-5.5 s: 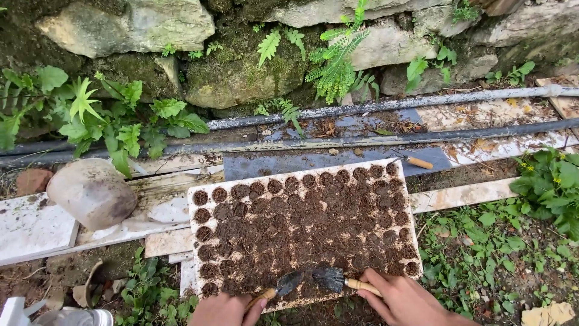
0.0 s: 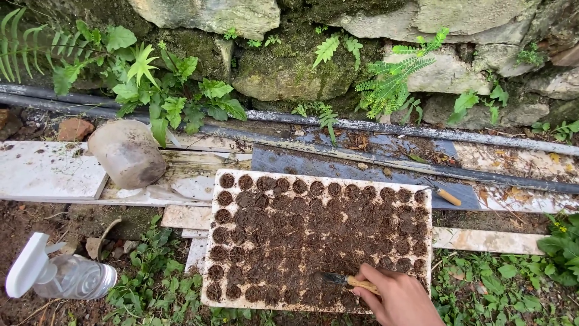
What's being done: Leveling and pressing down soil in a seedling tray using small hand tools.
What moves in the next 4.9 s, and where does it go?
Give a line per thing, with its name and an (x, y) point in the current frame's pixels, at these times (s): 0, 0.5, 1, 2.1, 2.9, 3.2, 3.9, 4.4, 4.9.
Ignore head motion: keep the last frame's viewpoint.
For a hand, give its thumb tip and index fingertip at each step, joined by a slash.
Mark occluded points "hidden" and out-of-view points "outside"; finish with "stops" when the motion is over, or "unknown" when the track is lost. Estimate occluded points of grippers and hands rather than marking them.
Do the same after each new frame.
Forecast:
mini trowel with rounded dark blade and wooden handle: hidden hidden hidden (268, 316) (289, 284) (290, 282) (287, 284) stops
mini trowel with pointed dark blade and wooden handle: (349, 281) (342, 278) (344, 271) hidden hidden (339, 312) (346, 308) (351, 297) (345, 297)
right hand: (354, 290)/(357, 288) (351, 288)/(349, 287) (356, 279)/(351, 276) unknown

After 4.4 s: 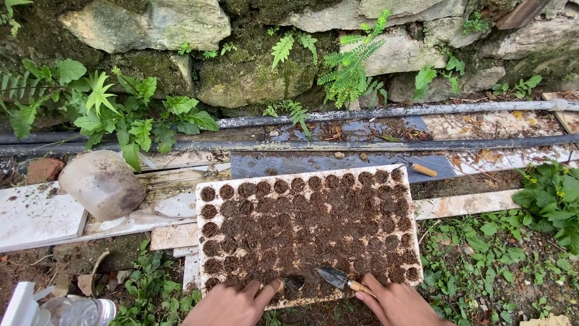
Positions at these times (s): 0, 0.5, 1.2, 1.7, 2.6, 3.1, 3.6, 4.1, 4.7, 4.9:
mini trowel with rounded dark blade and wooden handle: (283, 283) (284, 285) (280, 286) (281, 286) (268, 302) (267, 287) (273, 272) (281, 263) stops
mini trowel with pointed dark blade and wooden handle: (350, 283) (345, 284) (343, 278) (340, 279) (335, 258) (337, 262) (339, 270) (332, 276) (335, 278) (347, 279)
left hand: outside/(279, 281) outside/(279, 281) outside/(273, 285) outside/(273, 285) (252, 313)/(254, 310) (259, 298)/(251, 299) (261, 280)/(255, 276) (271, 271)/(269, 250) (256, 276)/(265, 256) (259, 279)/(257, 275)
right hand: (357, 300)/(362, 291) (354, 296)/(359, 285) (354, 286)/(354, 280) (351, 288)/(353, 285) (343, 262)/(347, 254) (347, 269)/(349, 269) (348, 281)/(351, 279) (339, 289)/(345, 293) (344, 292)/(349, 295) (355, 292)/(364, 288)

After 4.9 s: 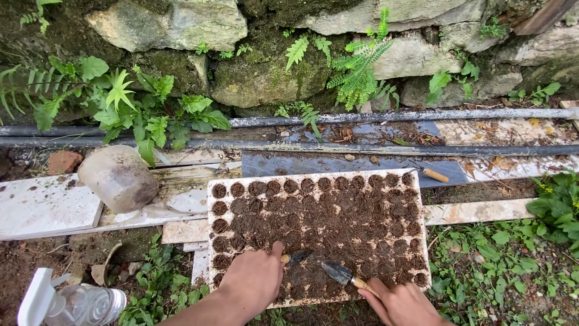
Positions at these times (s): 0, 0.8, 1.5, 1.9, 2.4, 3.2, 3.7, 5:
mini trowel with rounded dark blade and wooden handle: (289, 259) (285, 276) (280, 274) (276, 277) (273, 280) (272, 278) (280, 262) (288, 259)
mini trowel with pointed dark blade and wooden handle: (354, 281) (347, 259) (334, 241) (335, 238) (338, 248) (345, 254) (346, 261) (361, 271)
left hand: (268, 276)/(265, 272) (273, 287)/(268, 281) (269, 284)/(262, 277) (264, 289)/(254, 283) (265, 289)/(254, 283) (262, 288)/(250, 282) (274, 269)/(261, 277) (284, 264)/(269, 279)
right hand: (362, 294)/(371, 290) (356, 269)/(364, 265) (345, 244)/(345, 232) (346, 243)/(348, 231) (345, 253)/(349, 246) (349, 256)/(355, 255) (352, 265)/(358, 270) (374, 284)/(375, 281)

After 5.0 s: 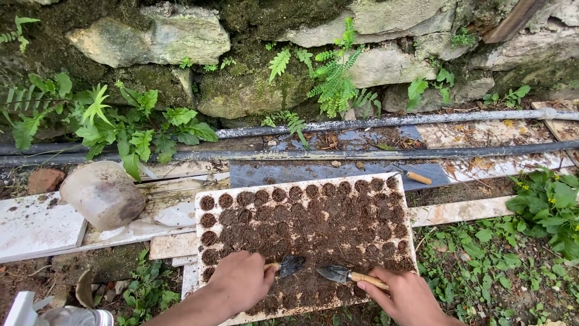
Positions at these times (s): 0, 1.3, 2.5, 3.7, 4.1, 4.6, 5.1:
mini trowel with pointed dark blade and wooden handle: (351, 275) (343, 266) (345, 273) (355, 286) (348, 278) (352, 263) (355, 272)
left hand: (274, 273)/(259, 288) (274, 270)/(258, 290) (276, 270)/(260, 289) (269, 271)/(257, 275) (278, 277)/(267, 268) (275, 274)/(263, 269) (273, 271)/(262, 272)
right hand: (364, 287)/(365, 285) (364, 284)/(352, 261) (366, 288)/(351, 267) (372, 300)/(361, 278) (362, 288)/(352, 276) (366, 274)/(360, 260) (363, 276)/(362, 291)

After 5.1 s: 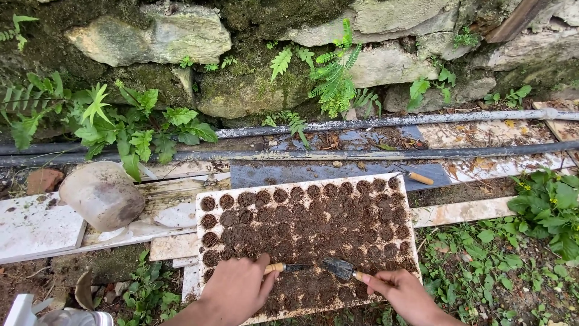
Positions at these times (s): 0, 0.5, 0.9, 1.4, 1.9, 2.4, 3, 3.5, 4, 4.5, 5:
mini trowel with rounded dark blade and wooden handle: (283, 267) (298, 263) (305, 259) (314, 261) (316, 262) (315, 262) (307, 263) (293, 265) (287, 272) (290, 275) (289, 283)
left hand: (274, 274)/(262, 275) (293, 269)/(276, 283) (290, 272)/(279, 284) (293, 276)/(285, 283) (296, 277)/(288, 284) (290, 275)/(285, 286) (301, 268)/(278, 284) (286, 273)/(269, 273) (281, 281)/(264, 279) (283, 282)/(267, 282) (286, 290)/(265, 291)
right hand: (364, 279)/(363, 294) (358, 279)/(363, 298) (365, 276)/(372, 291) (369, 289)/(371, 297) (370, 285)/(372, 291) (367, 288)/(372, 290) (369, 292)/(375, 288) (365, 298)/(370, 292) (372, 295)/(378, 289) (379, 298)/(379, 287) (371, 292)/(372, 284)

